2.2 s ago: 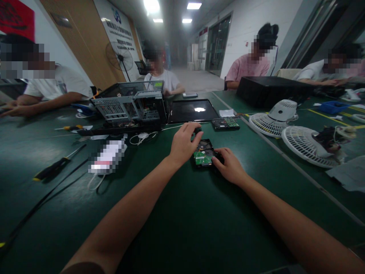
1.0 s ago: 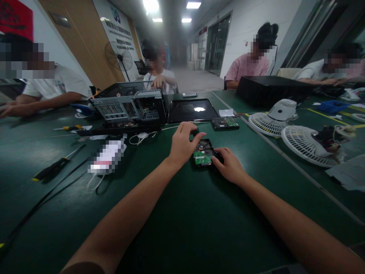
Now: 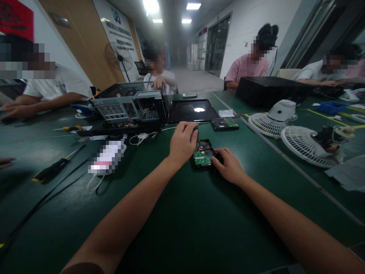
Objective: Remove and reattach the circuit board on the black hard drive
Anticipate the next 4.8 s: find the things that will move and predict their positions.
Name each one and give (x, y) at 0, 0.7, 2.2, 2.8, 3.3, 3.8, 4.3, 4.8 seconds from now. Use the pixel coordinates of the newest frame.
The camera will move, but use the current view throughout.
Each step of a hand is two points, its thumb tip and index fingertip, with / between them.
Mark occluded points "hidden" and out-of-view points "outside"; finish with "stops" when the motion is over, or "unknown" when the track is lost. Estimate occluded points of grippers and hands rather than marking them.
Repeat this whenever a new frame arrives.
left hand: (197, 130)/(199, 125) (202, 134)/(198, 129) (202, 134)/(199, 129) (198, 132)/(199, 125) (195, 131)/(199, 126) (204, 136)/(198, 130) (199, 133)/(200, 126) (197, 132)/(201, 126)

